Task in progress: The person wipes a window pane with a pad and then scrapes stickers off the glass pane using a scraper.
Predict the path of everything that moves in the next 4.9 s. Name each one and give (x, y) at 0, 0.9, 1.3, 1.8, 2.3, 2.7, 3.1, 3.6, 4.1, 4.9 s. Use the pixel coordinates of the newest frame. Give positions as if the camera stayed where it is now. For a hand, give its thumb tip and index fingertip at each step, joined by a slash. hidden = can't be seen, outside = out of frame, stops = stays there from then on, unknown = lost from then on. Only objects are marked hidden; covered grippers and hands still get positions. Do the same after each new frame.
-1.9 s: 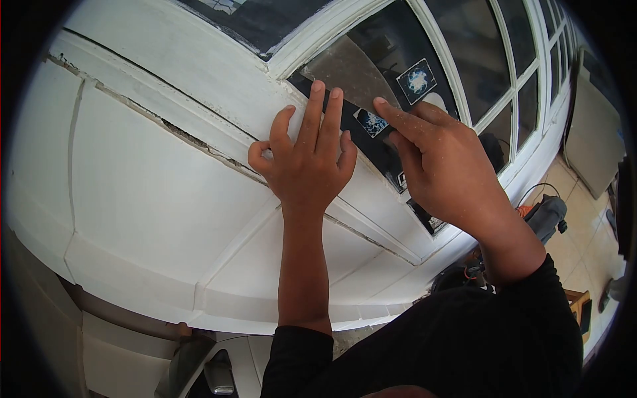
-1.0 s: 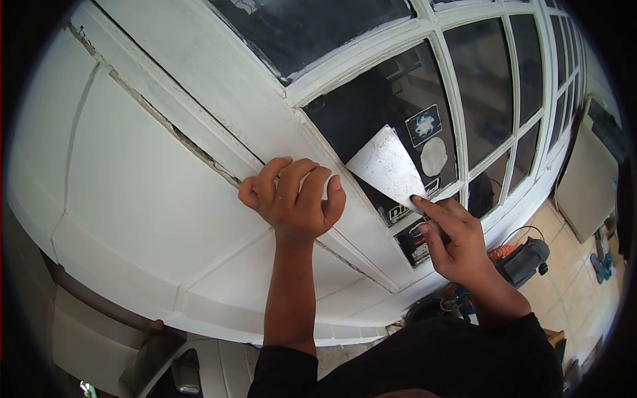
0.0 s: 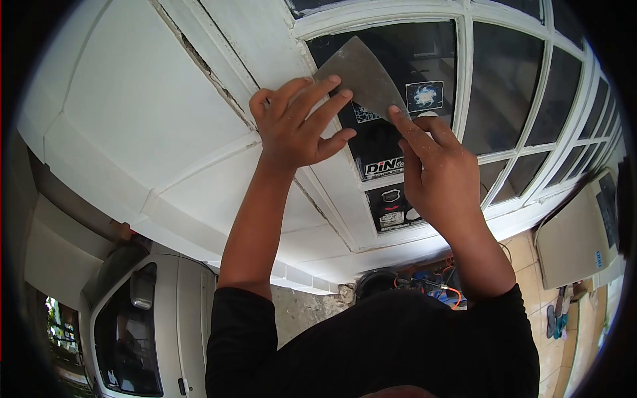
metal putty scraper with wide blade: (378, 94) (355, 80) (354, 77) (357, 79) (360, 77) (365, 76) (370, 74) stops
left hand: (355, 127)/(342, 94) (346, 102)/(330, 68) (347, 101)/(328, 64) (344, 101)/(332, 64) (347, 102)/(333, 61) (358, 110)/(338, 61) (362, 116)/(342, 63) unknown
right hand: (408, 150)/(393, 113) (362, 146)/(363, 91) (363, 142)/(360, 87) (366, 142)/(362, 86) (368, 140)/(366, 86) (371, 138)/(368, 85) (376, 144)/(379, 90) (378, 132)/(382, 89) (386, 129)/(378, 87) (385, 126)/(374, 83)

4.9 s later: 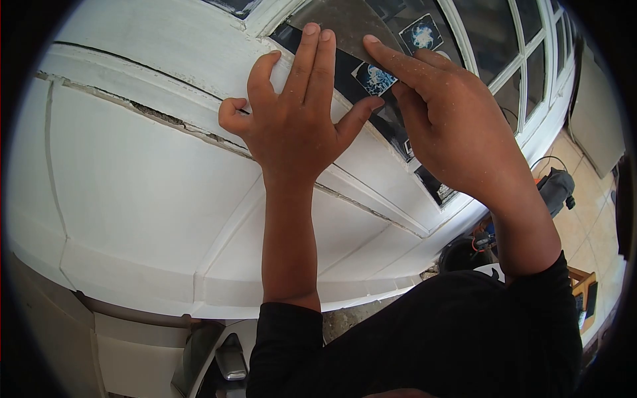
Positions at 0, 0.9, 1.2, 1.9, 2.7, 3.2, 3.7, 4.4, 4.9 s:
metal putty scraper with wide blade: (358, 35) (354, 33) (355, 34) (391, 70) (357, 32) (364, 27) (371, 28) (364, 27) (363, 28)
left hand: (365, 93)/(320, 37) (365, 92)/(319, 37) (368, 94)/(317, 42) (319, 110)/(306, 102) (353, 98)/(329, 72) (365, 99)/(342, 59) (378, 106)/(348, 48) (376, 106)/(344, 48) unknown
right hand: (410, 82)/(371, 41) (409, 81)/(368, 41) (407, 85)/(367, 43) (440, 137)/(410, 81) (409, 92)/(371, 41) (414, 87)/(384, 42) (419, 83)/(390, 40) (415, 84)/(382, 38) (410, 91)/(388, 42)

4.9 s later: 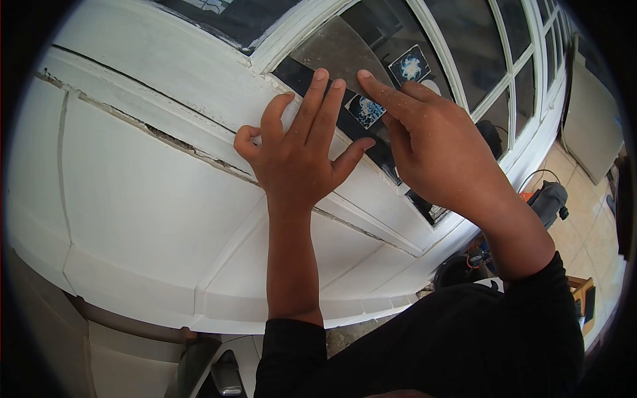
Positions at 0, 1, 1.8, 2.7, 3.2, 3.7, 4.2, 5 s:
metal putty scraper with wide blade: (353, 66) (356, 62) (354, 74) (351, 69) (353, 64) (357, 66) (457, 181) (513, 179)
right hand: (395, 123)/(375, 78) (396, 122)/(377, 74) (402, 126)/(371, 83) (398, 119)/(368, 77) (398, 116)/(365, 73) (397, 126)/(373, 78) (486, 213)/(471, 175) (536, 197)/(519, 167)

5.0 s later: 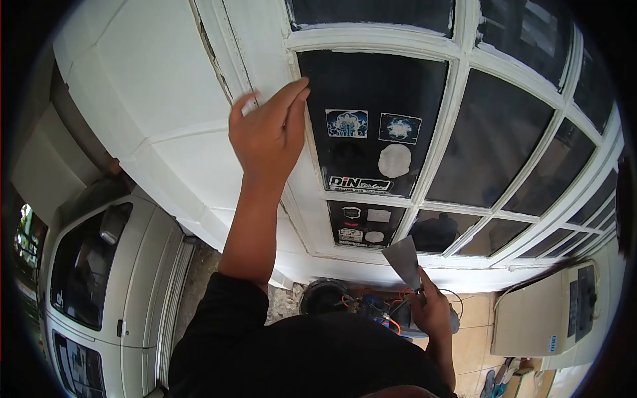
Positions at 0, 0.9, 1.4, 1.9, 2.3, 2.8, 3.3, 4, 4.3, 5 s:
metal putty scraper with wide blade: (409, 270) (380, 242) (376, 279) (390, 279) (400, 159) (362, 98) (358, 92) (362, 95) stops
left hand: (324, 105)/(298, 79) (288, 203)/(279, 180) (339, 147)/(328, 101) (334, 163)/(312, 146) (300, 75)/(286, 61) (317, 107)/(321, 79) (329, 112)/(333, 72) (330, 123)/(338, 74) (332, 125)/(339, 74) (322, 116)/(337, 75)
right hand: (413, 299)/(421, 268) (382, 272)/(383, 247) (377, 304)/(382, 282) (390, 304)/(395, 282) (413, 213)/(406, 171) (359, 149)/(363, 110) (349, 145)/(355, 105) (362, 145)/(357, 102) (365, 142)/(361, 100) (366, 151)/(362, 102)

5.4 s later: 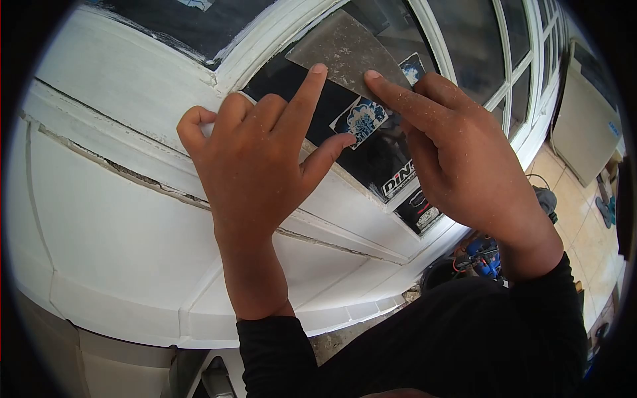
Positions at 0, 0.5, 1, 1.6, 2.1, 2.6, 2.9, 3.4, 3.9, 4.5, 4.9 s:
metal putty scraper with wide blade: (359, 65) (366, 57) (374, 52) (364, 62) (353, 67) (334, 76) (328, 81) (322, 86) (317, 92) (352, 77) (352, 66)
left hand: (339, 139)/(318, 73) (344, 135)/(326, 69) (347, 132)/(334, 64) (344, 132)/(329, 74) (341, 132)/(321, 87) (326, 123)/(305, 100) (320, 123)/(298, 105) (312, 120)/(296, 112) (301, 115)/(289, 119) (314, 119)/(302, 97) (317, 120)/(310, 79)
right hand: (425, 123)/(373, 77) (428, 113)/(376, 67) (431, 106)/(384, 62) (424, 120)/(377, 73) (417, 126)/(368, 81) (397, 140)/(347, 92) (392, 148)/(344, 101) (389, 155)/(343, 103) (384, 164)/(337, 111) (410, 135)/(366, 87) (412, 123)/(365, 75)

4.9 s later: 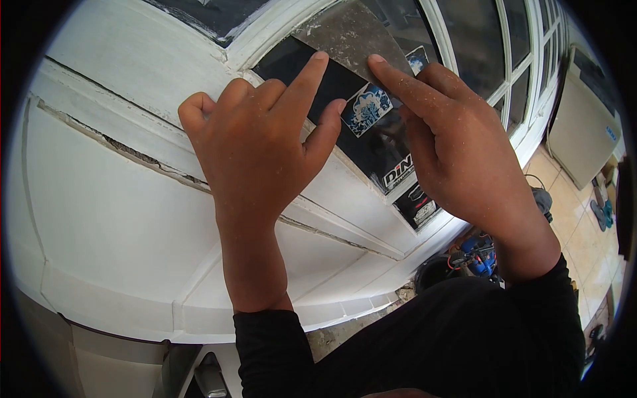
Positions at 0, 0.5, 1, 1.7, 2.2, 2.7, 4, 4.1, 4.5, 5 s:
metal putty scraper with wide blade: (363, 52) (369, 49) (371, 43) (362, 54) (355, 53) (372, 73) (366, 67) (361, 61) (352, 58) (354, 59)
left hand: (325, 103)/(321, 62) (329, 104)/(325, 59) (329, 104)/(330, 62) (333, 105)/(328, 93) (340, 118)/(321, 125) (313, 92)/(281, 131) (337, 122)/(340, 101) (340, 124)/(342, 103) (346, 127)/(347, 108) unknown
right hand: (420, 109)/(377, 60) (427, 105)/(383, 58) (427, 98)/(383, 52) (419, 114)/(375, 65) (411, 115)/(370, 68) (427, 141)/(387, 90) (418, 123)/(383, 74) (414, 123)/(381, 75) (404, 117)/(365, 64) (407, 119)/(369, 67)

